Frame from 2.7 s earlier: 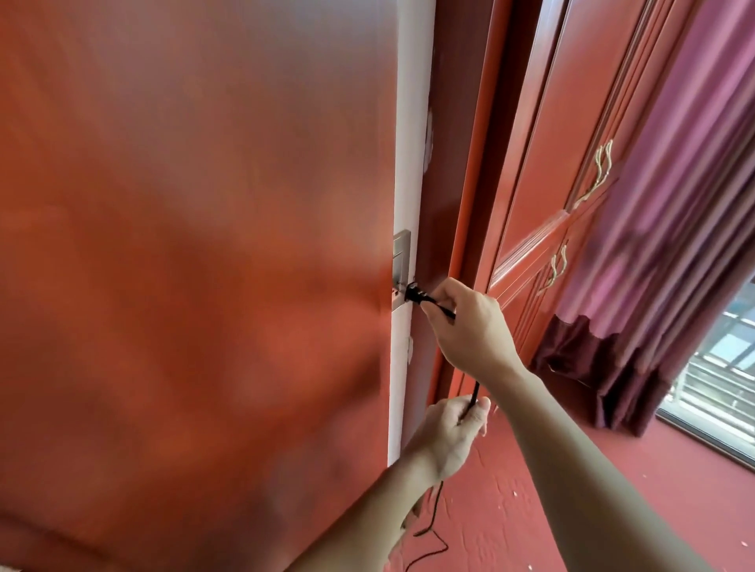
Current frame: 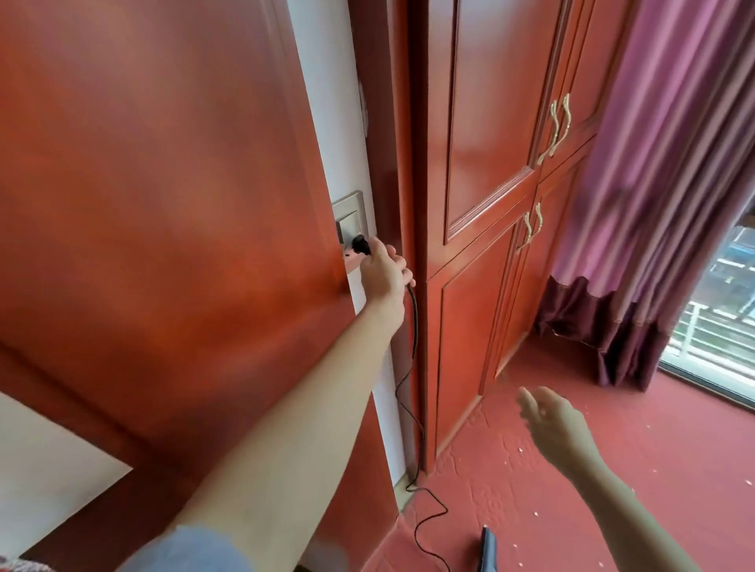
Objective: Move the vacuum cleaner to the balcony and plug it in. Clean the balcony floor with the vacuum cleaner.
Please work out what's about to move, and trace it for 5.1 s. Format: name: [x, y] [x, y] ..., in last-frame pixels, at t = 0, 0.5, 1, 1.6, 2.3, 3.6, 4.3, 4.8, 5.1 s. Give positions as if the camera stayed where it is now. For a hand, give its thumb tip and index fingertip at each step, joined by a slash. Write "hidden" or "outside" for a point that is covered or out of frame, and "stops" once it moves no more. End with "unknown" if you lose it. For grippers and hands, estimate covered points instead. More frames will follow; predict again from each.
black power plug with cord: [361, 245] [436, 413] outside stops
black vacuum hose with wand and floor nozzle: [487, 551] [487, 551] [487, 551] [487, 551] [487, 551] [487, 551] [487, 551] outside outside
right hand: [517, 395]/[522, 417] outside outside outside outside outside outside outside outside

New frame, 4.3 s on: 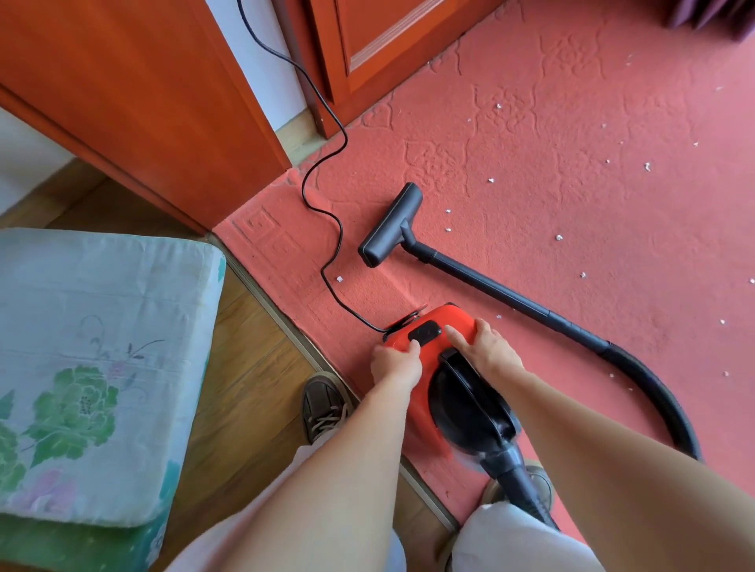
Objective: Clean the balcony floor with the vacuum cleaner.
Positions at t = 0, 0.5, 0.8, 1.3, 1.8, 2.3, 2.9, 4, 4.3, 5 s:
black vacuum hose with wand and floor nozzle: [608, 350] [633, 367] [673, 365] outside outside outside outside outside outside outside
red canister vacuum cleaner body: [454, 389] [447, 379] [449, 370] stops
left hand: [414, 335]/[391, 349] [530, 435]/[529, 431] [546, 490]/[555, 464] outside/[751, 565] outside outside outside outside outside outside
right hand: [447, 325]/[476, 325] [540, 479]/[539, 492] [580, 482]/[566, 495] outside outside outside outside outside outside outside

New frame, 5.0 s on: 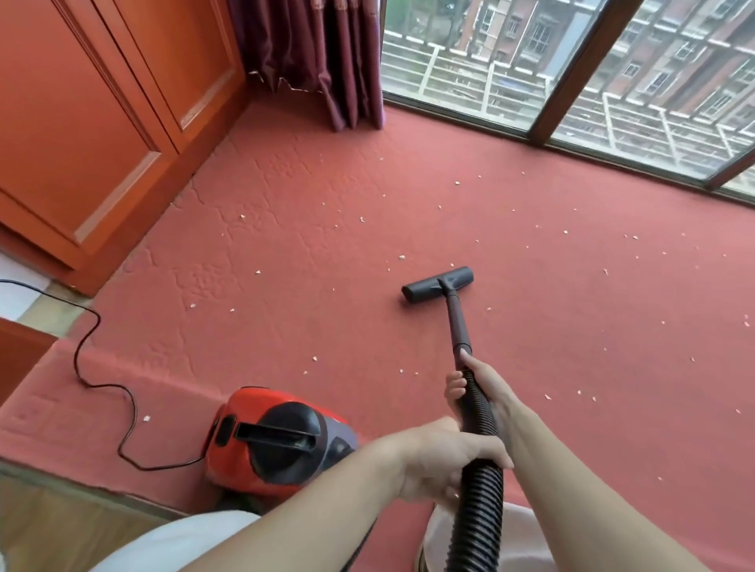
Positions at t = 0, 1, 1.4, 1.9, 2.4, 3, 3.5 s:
black vacuum hose with wand and floor nozzle: [474, 401] [373, 362] [377, 368] [400, 351] [410, 386] [415, 402] [408, 449]
left hand: [508, 465]/[495, 457] [379, 373]/[376, 393] [383, 372]/[398, 398] [419, 384]/[414, 402] [386, 452]/[385, 430] [303, 469]/[311, 448] [331, 437]/[345, 419]
right hand: [455, 351]/[457, 375] [367, 325]/[365, 336] [359, 348]/[360, 349] [376, 317]/[379, 325] [394, 355]/[395, 359] [419, 364]/[412, 358] [395, 424]/[379, 407]

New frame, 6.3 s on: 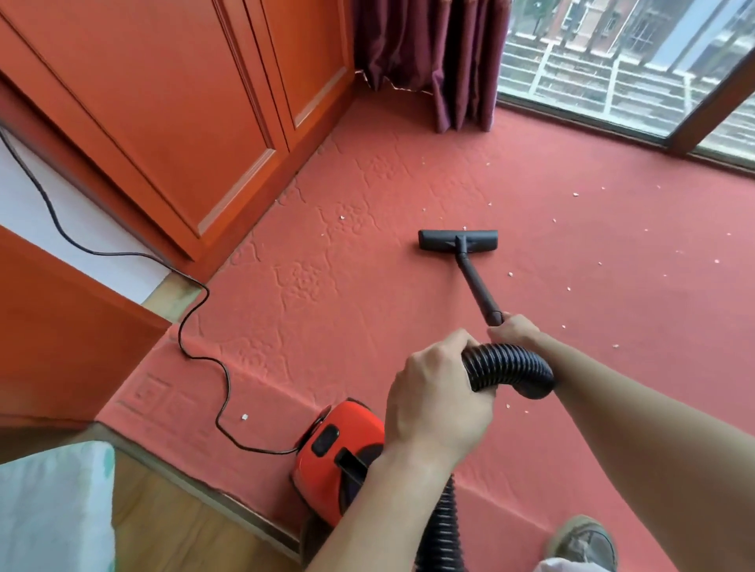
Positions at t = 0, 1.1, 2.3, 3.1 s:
black vacuum hose with wand and floor nozzle: [521, 368] [384, 270] [635, 390] [628, 401]
left hand: [494, 370]/[483, 359] [356, 285]/[350, 293] [564, 355]/[571, 343] [548, 347]/[551, 342]
right hand: [492, 331]/[490, 326] [376, 270]/[380, 273] [635, 408]/[634, 413] [615, 423]/[620, 435]

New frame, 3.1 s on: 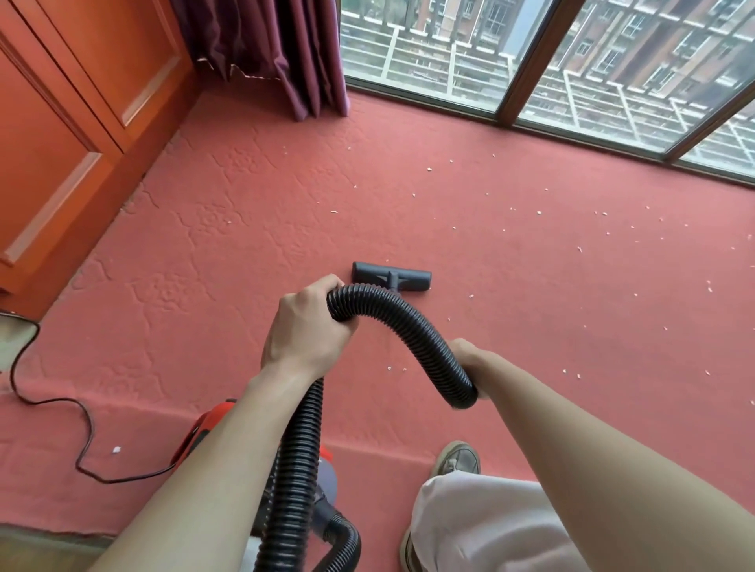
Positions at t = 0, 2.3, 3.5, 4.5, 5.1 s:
black vacuum hose with wand and floor nozzle: [425, 342] [486, 384] [525, 450] [480, 528] [452, 505]
left hand: [345, 312]/[345, 307] [424, 347]/[430, 343] [461, 429]/[464, 422] [411, 460]/[422, 444] [386, 448]/[394, 432]
right hand: [432, 362]/[436, 371] [493, 397]/[493, 403] [514, 442]/[507, 443] [486, 537]/[501, 561] [455, 518]/[462, 535]

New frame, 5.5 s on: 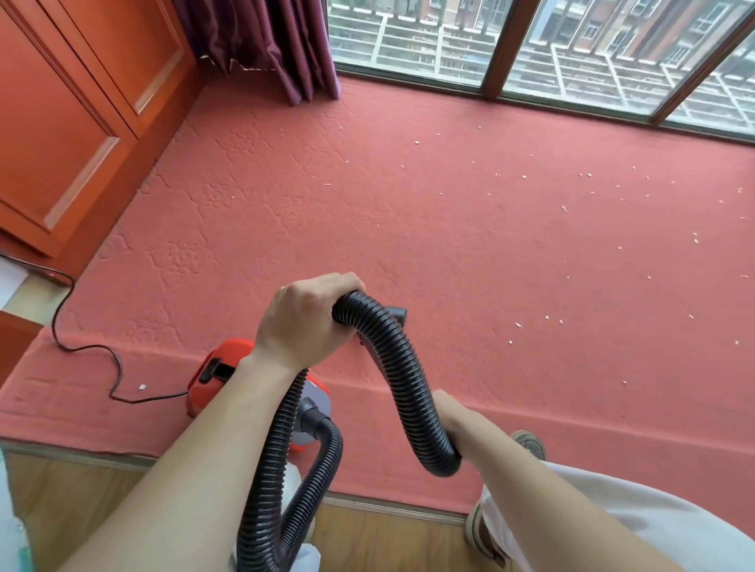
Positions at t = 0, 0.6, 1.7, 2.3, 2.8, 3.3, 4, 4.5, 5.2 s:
black vacuum hose with wand and floor nozzle: [407, 377] [391, 322] [327, 418] [337, 397] [309, 412] [351, 393] [483, 379] [593, 331] [702, 378]
left hand: [353, 306]/[363, 297] [317, 277]/[320, 274] [254, 340]/[258, 335] [270, 315]/[261, 320] [253, 320]/[254, 327] [300, 315]/[292, 319] [499, 312]/[465, 308] [591, 254]/[591, 250] [674, 358]/[673, 350]
right hand: [418, 416]/[417, 427] [395, 343]/[396, 353] [360, 474]/[353, 479] [362, 441]/[355, 440] [321, 455]/[318, 465] [368, 426]/[365, 433] [484, 405]/[475, 409] [563, 353]/[557, 361] [669, 381]/[669, 392]

